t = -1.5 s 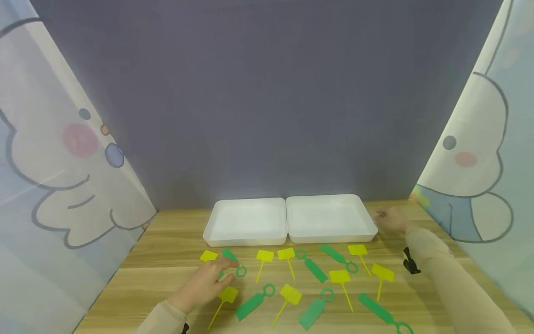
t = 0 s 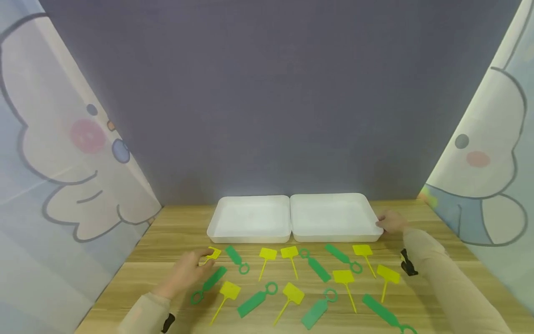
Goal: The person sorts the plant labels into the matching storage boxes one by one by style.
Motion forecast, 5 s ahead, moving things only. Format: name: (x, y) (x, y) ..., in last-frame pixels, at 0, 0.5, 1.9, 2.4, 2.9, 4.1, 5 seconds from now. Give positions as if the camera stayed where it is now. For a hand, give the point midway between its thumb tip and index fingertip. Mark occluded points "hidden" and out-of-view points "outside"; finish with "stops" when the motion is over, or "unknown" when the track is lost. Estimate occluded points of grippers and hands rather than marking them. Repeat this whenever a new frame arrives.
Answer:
yellow T-shaped plant label: (214, 254) (214, 254) (214, 255) (215, 258) (215, 259) (218, 259) (239, 253)
left hand: (210, 263) (197, 266) (196, 270) (195, 271) (196, 274) (198, 274) (220, 267)

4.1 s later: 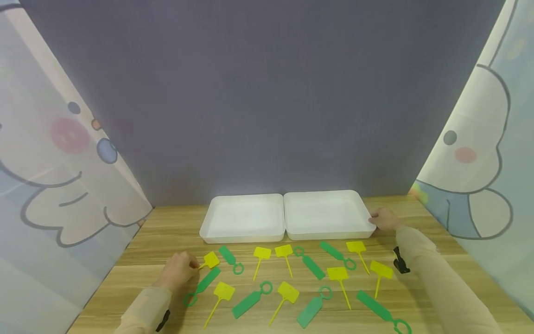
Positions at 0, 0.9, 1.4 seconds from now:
yellow T-shaped plant label: (211, 261) (233, 254) (255, 244)
left hand: (191, 276) (213, 268) (235, 255)

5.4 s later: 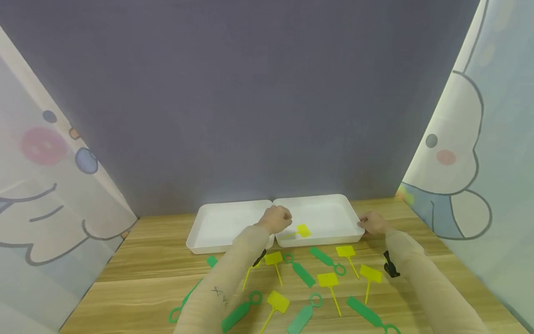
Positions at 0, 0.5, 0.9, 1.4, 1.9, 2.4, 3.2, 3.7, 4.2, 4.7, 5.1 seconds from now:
left hand: (291, 223) (274, 221) (258, 230) (240, 253) (236, 282) (221, 300) outside outside outside stops

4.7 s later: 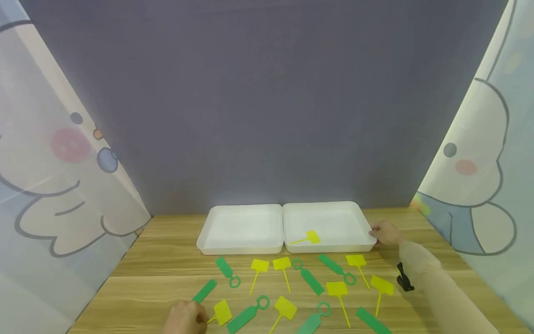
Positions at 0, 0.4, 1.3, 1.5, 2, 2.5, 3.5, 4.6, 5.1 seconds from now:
yellow T-shaped plant label: (222, 313) (222, 313) (220, 308) (222, 306) (242, 291) (271, 254) (303, 229) (309, 227) (307, 224)
left hand: outside outside (196, 330) (199, 328) (219, 309) (252, 267) (290, 239) (297, 230) (295, 229)

